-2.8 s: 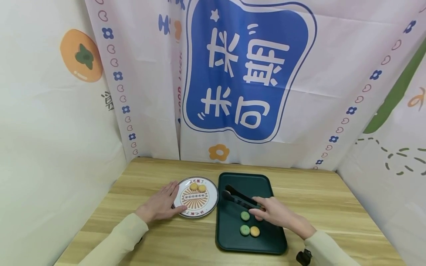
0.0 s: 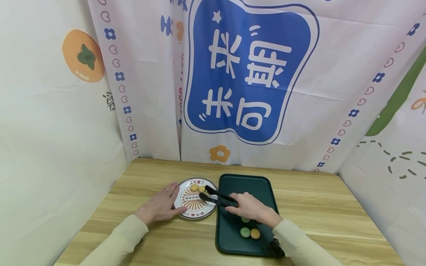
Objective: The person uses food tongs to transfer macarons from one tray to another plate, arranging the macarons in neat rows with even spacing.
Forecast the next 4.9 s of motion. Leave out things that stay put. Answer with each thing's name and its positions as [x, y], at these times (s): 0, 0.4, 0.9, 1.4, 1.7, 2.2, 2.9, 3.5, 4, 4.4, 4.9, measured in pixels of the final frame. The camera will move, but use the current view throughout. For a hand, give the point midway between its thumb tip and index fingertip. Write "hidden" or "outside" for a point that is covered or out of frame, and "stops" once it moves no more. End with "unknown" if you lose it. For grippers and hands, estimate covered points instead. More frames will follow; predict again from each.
black food tongs: [219, 197] [221, 197] [230, 195] [236, 196] [246, 198] [255, 201] [266, 208] [273, 214] [279, 217] [285, 219] [287, 220]
right hand: [221, 204] [222, 203] [229, 201] [238, 201] [246, 203] [255, 207] [268, 216] [274, 221] [281, 226] [286, 227] [287, 227]

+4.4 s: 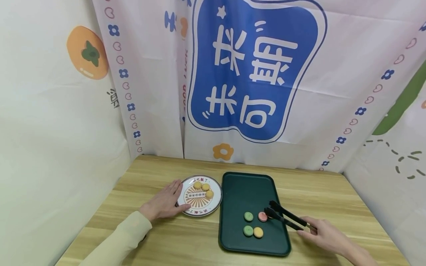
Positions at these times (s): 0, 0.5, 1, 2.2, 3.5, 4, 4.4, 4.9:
black food tongs: [288, 218] [290, 219] [290, 219] [281, 212] [263, 202] [254, 200] [248, 199] [241, 199]
yellow macaron: [271, 213] [272, 212] [272, 211] [264, 202] [247, 193] [239, 191] [232, 192] [225, 193]
right hand: [290, 226] [291, 227] [290, 227] [282, 221] [265, 208] [257, 205] [250, 204] [244, 204]

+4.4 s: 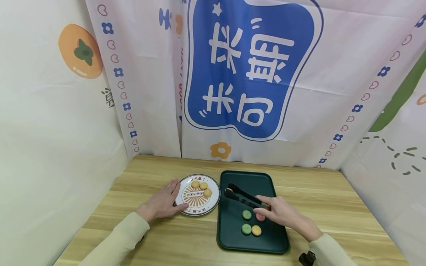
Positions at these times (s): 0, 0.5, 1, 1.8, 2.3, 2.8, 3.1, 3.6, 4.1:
black food tongs: [246, 198] [239, 198] [230, 199] [222, 199] [220, 201] [219, 201] [219, 202] [221, 201] [223, 198]
yellow macaron: [230, 191] [223, 192] [214, 194] [206, 195] [205, 197] stops
right hand: [248, 203] [242, 203] [232, 204] [223, 204] [222, 204] [221, 204] [221, 205] [223, 206] [225, 203]

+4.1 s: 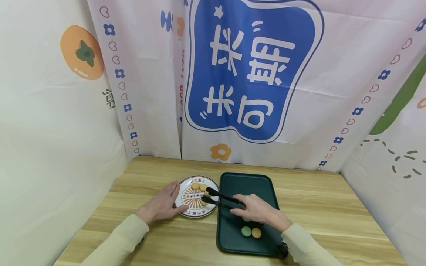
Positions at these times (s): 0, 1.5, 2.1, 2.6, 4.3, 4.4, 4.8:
black food tongs: [223, 199] [243, 209] [250, 216] [259, 223] [275, 237] stops
right hand: [225, 205] [246, 215] [252, 222] [262, 230] [280, 243] stops

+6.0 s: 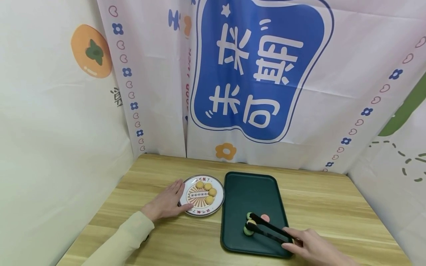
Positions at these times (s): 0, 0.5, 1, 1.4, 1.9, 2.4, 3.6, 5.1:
black food tongs: [270, 230] [263, 227] [252, 220] [242, 214] [232, 207] [224, 205] [219, 206] [232, 205]
yellow macaron: [251, 223] [243, 220] [233, 214] [225, 207] [213, 200] [207, 199] [203, 201] [203, 203]
right hand: [275, 238] [266, 234] [255, 225] [245, 222] [234, 215] [226, 212] [220, 208] [235, 210]

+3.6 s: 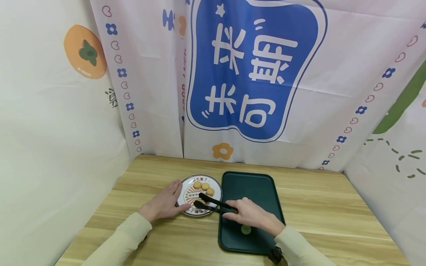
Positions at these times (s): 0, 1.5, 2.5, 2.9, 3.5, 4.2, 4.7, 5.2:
black food tongs: [216, 205] [229, 205] [247, 210] [256, 218] [260, 227] [264, 231] stops
right hand: [217, 208] [232, 210] [250, 217] [258, 223] [264, 233] [269, 238] stops

